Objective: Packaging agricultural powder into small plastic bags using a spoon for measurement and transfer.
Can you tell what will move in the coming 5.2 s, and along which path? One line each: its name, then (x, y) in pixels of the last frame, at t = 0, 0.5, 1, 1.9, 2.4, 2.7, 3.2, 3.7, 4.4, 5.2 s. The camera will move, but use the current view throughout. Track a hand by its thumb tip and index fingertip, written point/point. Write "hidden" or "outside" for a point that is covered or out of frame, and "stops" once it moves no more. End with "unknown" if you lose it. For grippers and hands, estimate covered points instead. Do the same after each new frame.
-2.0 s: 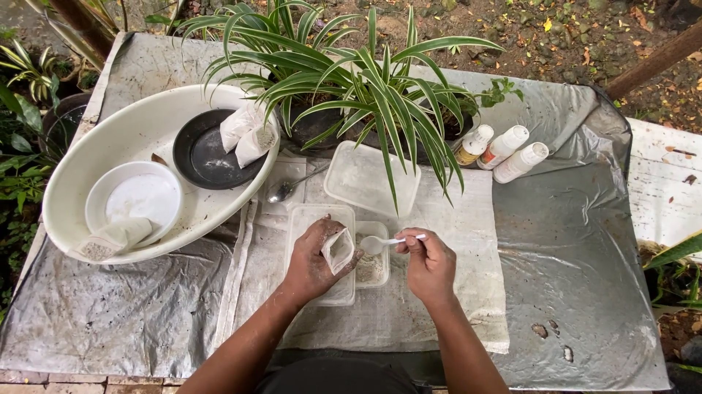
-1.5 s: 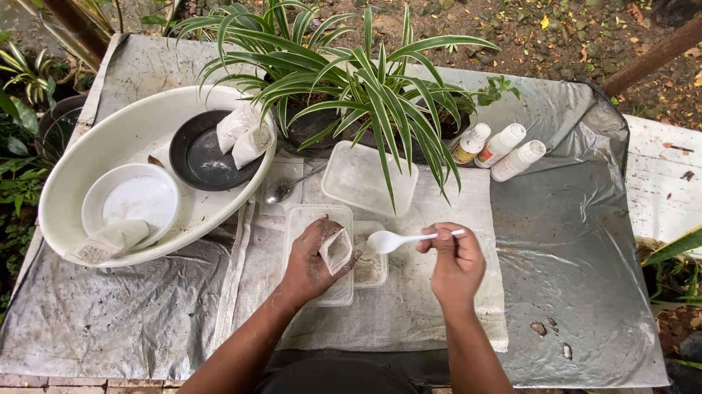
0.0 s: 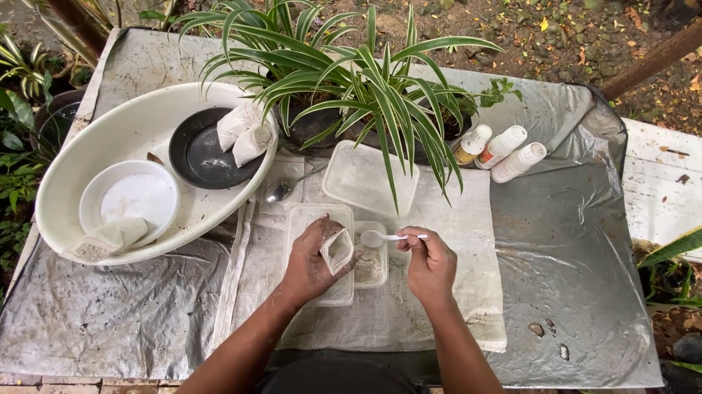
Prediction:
white plastic spoon: (393, 238) (388, 240) (419, 234) (387, 254) (391, 238) (393, 238) (387, 243) (402, 236) (410, 236) (374, 258)
right hand: (413, 233)/(401, 235) (405, 232)/(397, 234) (463, 229)/(452, 224) (404, 252)/(395, 251) (411, 235)/(400, 235) (415, 229)/(405, 232) (414, 248)/(404, 242) (425, 238)/(413, 235) (439, 228)/(430, 226) (396, 272)/(390, 268)

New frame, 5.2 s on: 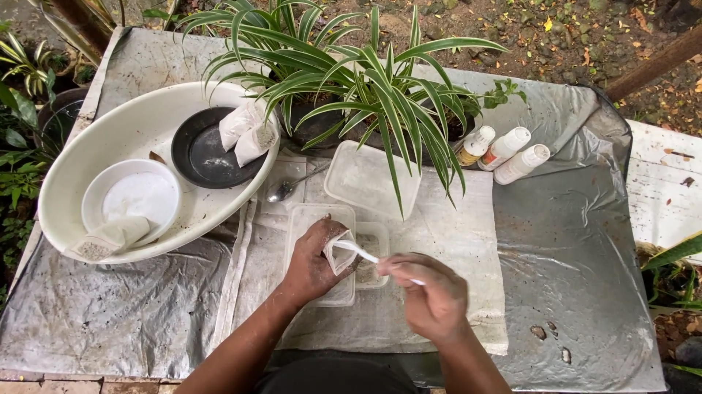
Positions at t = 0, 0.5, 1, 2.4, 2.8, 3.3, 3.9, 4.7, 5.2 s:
white plastic spoon: (375, 259) (390, 244) (391, 240) (386, 249) (389, 244) (410, 239) (380, 260) (389, 239) (398, 242)
right hand: (398, 273)/(391, 269) (408, 239)/(397, 239) (412, 233)/(402, 235) (404, 244)/(395, 246) (408, 238)/(397, 241) (439, 227)/(428, 227) (415, 271)/(403, 265) (407, 234)/(398, 234) (426, 231)/(416, 230)

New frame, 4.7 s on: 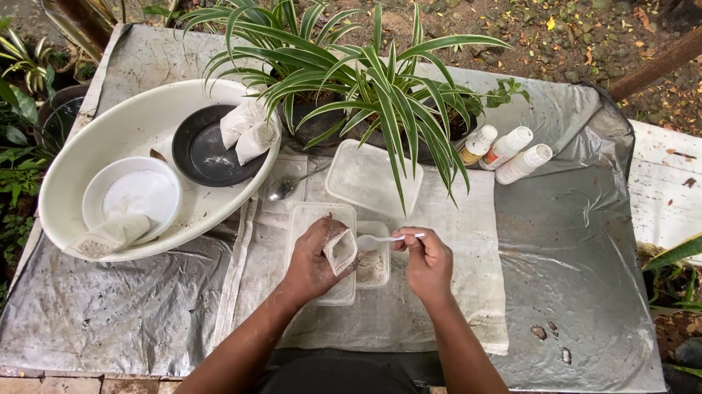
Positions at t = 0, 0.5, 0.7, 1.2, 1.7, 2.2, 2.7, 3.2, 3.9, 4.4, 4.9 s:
white plastic spoon: (391, 239) (400, 242) (426, 236) (377, 257) (382, 246) (390, 246) (417, 238) (371, 254) (393, 241) (394, 245) (411, 243)
right hand: (409, 233)/(400, 234) (428, 231)/(418, 229) (466, 227)/(455, 223) (406, 265)/(393, 266) (394, 251)/(385, 247) (409, 245)/(396, 244) (449, 229)/(438, 226) (395, 260)/(384, 259) (416, 237)/(407, 236) (417, 234)/(407, 235) (451, 238)/(440, 232)

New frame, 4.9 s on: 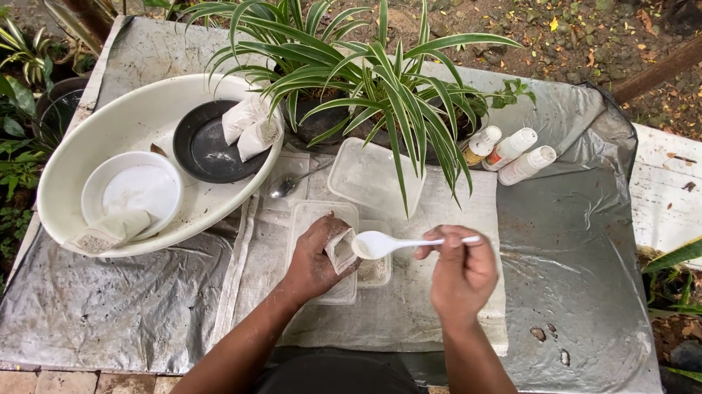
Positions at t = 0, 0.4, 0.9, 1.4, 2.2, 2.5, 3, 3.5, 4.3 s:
white plastic spoon: (415, 243) (421, 249) (397, 237) (400, 246) (425, 248) (391, 247) (408, 246) (375, 252) (391, 248)
right hand: (455, 238)/(443, 232) (456, 260)/(453, 254) (422, 233)/(412, 232) (426, 234)/(417, 234) (457, 257)/(453, 249) (409, 243)/(400, 243) (438, 234)/(426, 234) (402, 258)/(392, 257) (411, 236)/(402, 238)

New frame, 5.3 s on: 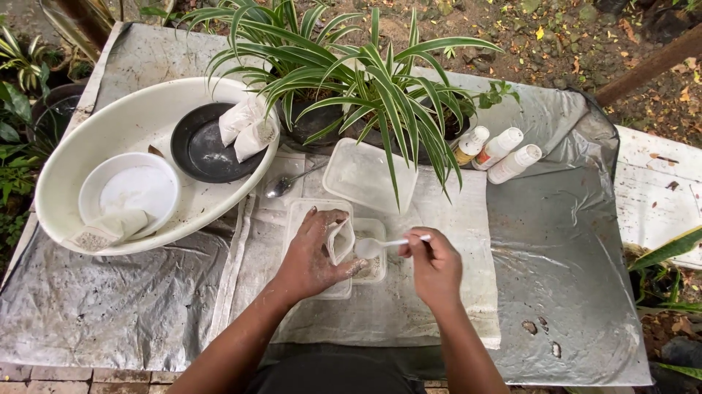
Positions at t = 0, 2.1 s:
left hand: (364, 266)/(347, 221) (264, 241)/(374, 188)
right hand: (412, 240)/(405, 236) (355, 215)/(370, 188)

